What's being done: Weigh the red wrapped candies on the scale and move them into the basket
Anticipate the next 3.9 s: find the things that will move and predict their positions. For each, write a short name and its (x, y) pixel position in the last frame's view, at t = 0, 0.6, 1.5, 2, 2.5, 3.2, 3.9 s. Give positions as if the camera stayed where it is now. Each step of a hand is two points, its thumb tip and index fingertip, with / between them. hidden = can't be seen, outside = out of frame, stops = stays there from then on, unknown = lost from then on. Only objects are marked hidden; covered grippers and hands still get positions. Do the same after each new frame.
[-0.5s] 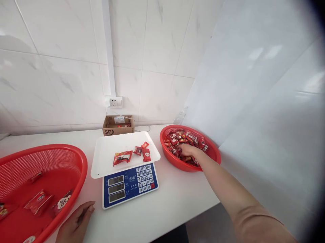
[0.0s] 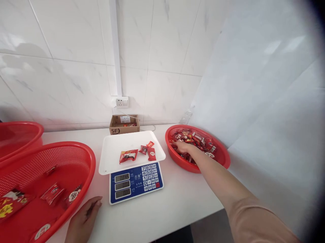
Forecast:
large red candy packet: (128, 156) (128, 156) (128, 156) (128, 156) (128, 156) (98, 145) (27, 186)
red perforated plastic basket: (18, 140) (18, 140) (18, 140) (18, 140) (22, 182) (22, 185) (22, 185)
small red wrapped candy: hidden (185, 141) (145, 153) (145, 153) (145, 153) (145, 153) hidden
left hand: (100, 204)/(101, 199) (101, 202)/(101, 199) (99, 203)/(102, 199) (70, 181)/(56, 169) (79, 184)/(75, 177) (96, 151)/(98, 143) (159, 151)/(151, 143)
right hand: (174, 153)/(169, 147) (188, 139)/(184, 136) (177, 149)/(174, 144) (181, 155)/(179, 149) (178, 159)/(178, 153) stops

